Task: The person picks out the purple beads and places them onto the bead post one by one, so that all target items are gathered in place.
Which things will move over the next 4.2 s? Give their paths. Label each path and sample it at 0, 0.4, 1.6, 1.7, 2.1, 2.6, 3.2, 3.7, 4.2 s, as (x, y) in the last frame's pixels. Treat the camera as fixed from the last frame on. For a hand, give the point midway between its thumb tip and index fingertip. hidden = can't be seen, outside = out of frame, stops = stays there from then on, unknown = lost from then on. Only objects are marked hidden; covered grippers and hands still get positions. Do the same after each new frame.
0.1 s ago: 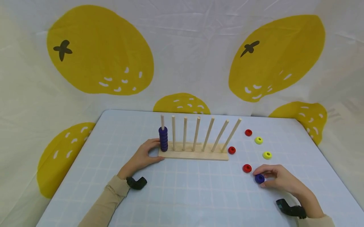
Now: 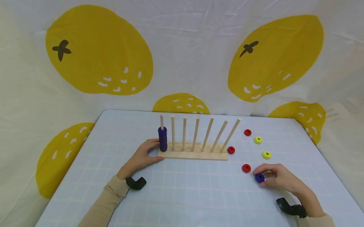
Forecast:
purple bead: (259, 178) (261, 173) (261, 150) (261, 148) (257, 141) (250, 130) (242, 117) (228, 108) (212, 101)
right hand: (258, 180) (258, 176) (259, 152) (259, 150) (255, 142) (249, 131) (240, 117) (226, 108) (209, 101)

